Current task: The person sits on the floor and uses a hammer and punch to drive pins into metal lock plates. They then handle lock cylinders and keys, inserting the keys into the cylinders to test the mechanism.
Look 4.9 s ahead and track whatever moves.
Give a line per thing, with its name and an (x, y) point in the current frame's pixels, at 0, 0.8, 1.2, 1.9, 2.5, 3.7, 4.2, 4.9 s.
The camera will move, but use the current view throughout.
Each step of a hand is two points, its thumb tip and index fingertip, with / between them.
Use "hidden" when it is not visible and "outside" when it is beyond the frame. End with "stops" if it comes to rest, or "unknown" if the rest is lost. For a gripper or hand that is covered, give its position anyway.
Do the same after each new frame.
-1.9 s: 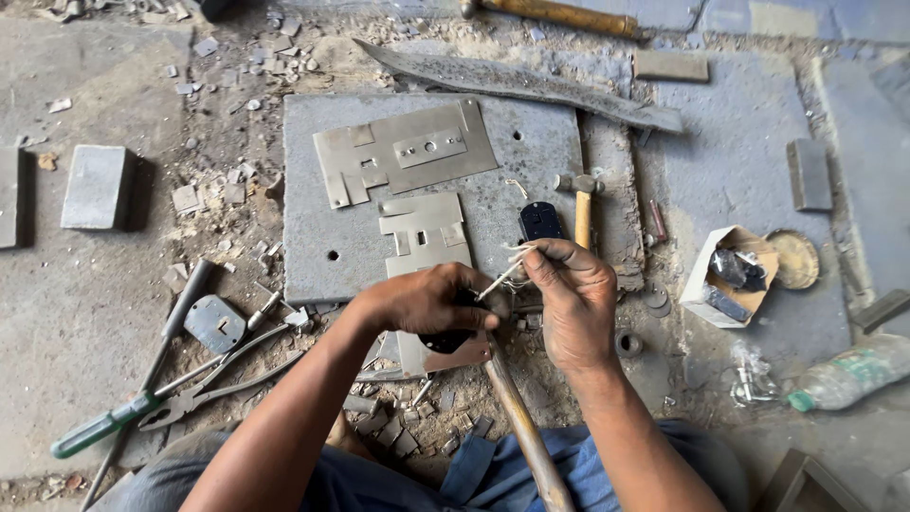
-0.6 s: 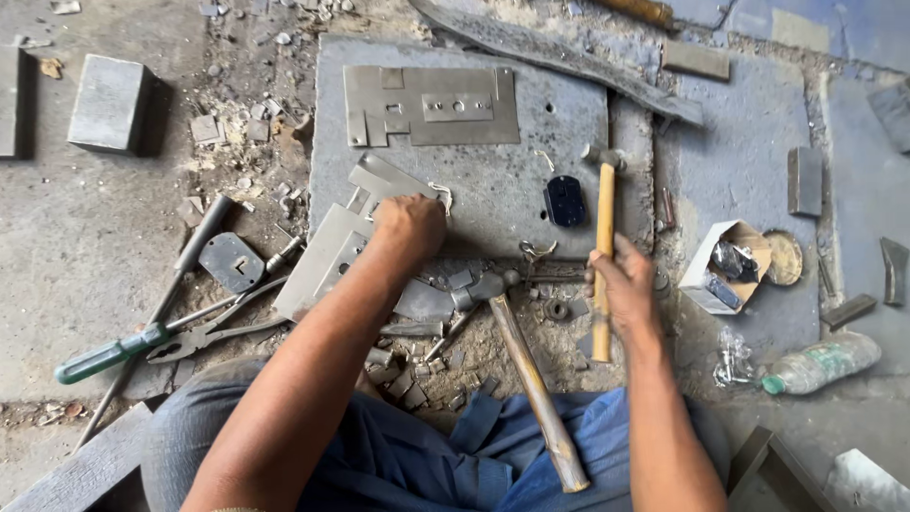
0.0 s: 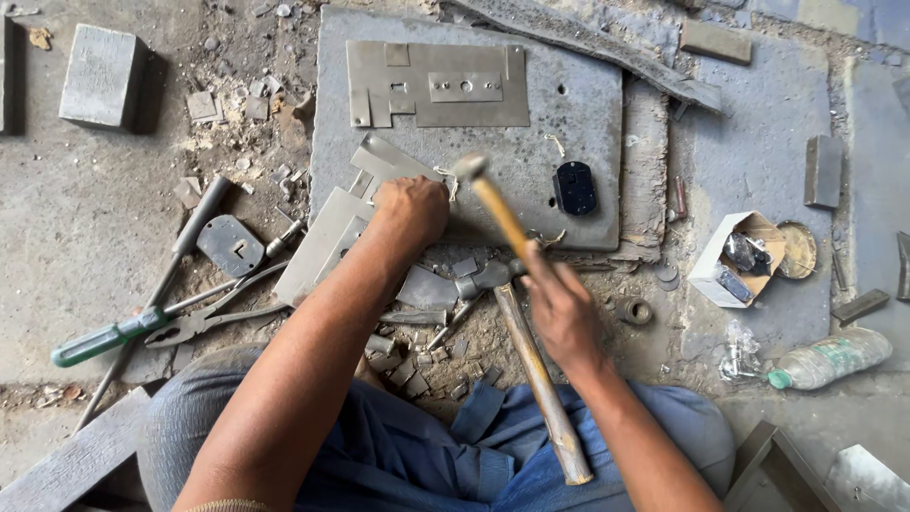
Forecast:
small hammer with yellow handle: (508, 228) (571, 243) (620, 234) stops
black oval lock body: hidden (452, 273) (566, 251) (566, 250) (598, 226) (572, 186) stops
small keys on white string: (449, 189) hidden hidden (487, 249) (516, 224) (510, 197) (503, 200) (556, 225)
left hand: (434, 207)/(427, 209) (495, 254)/(471, 256) (557, 207)/(543, 234) (511, 228)/(493, 243) (495, 225)/(484, 231) (511, 171)/(515, 186) (501, 162)/(507, 164) (557, 225)/(552, 223)
right hand: (532, 280)/(535, 239) (532, 269)/(558, 221) (539, 260)/(527, 235) (557, 249)/(550, 240) (587, 229)/(582, 219) (562, 249)/(560, 239) (574, 256)/(573, 242) (592, 245)/(590, 233)

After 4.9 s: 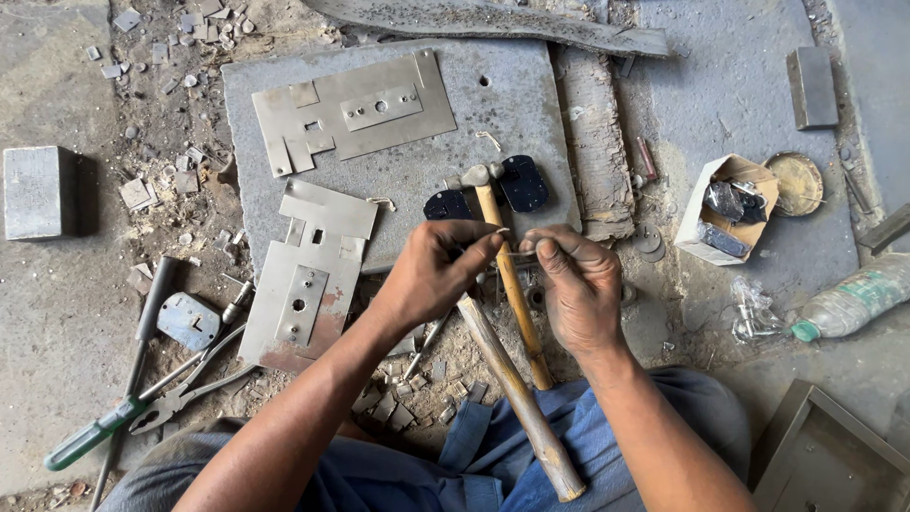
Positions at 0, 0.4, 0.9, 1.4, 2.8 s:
small keys on white string: (500, 239) (513, 250) (510, 257) (495, 290) (523, 271)
left hand: (497, 240)/(500, 236) (505, 258)/(507, 242) (501, 275)/(511, 249) (507, 261)/(509, 286) (515, 273)/(526, 255)
right hand: (543, 253)/(538, 240) (519, 265)/(527, 232) (518, 270)/(521, 256) (501, 298)/(507, 290) (535, 274)/(533, 258)

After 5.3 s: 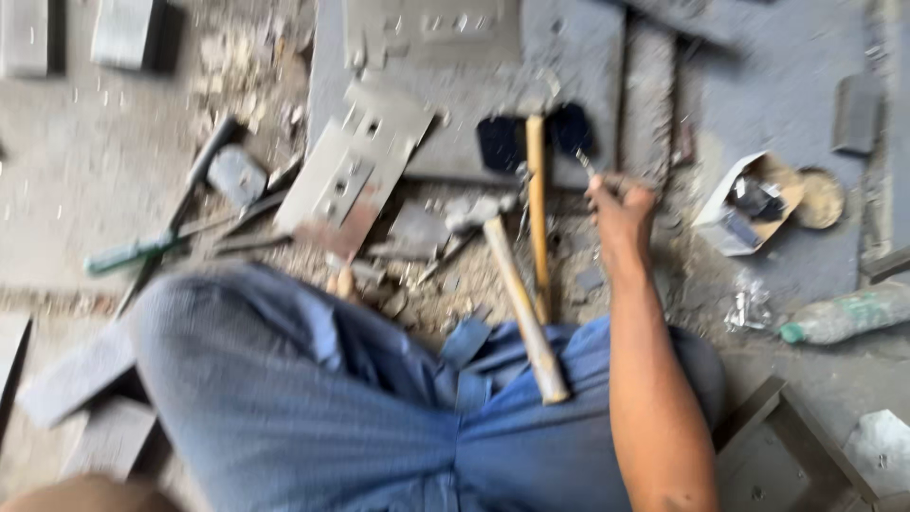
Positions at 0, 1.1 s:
black oval lock body: (500, 144) (512, 113)
left hand: (564, 507)/(580, 479) (510, 134)/(500, 82)
right hand: (592, 175)/(592, 176) (583, 211)/(591, 207)

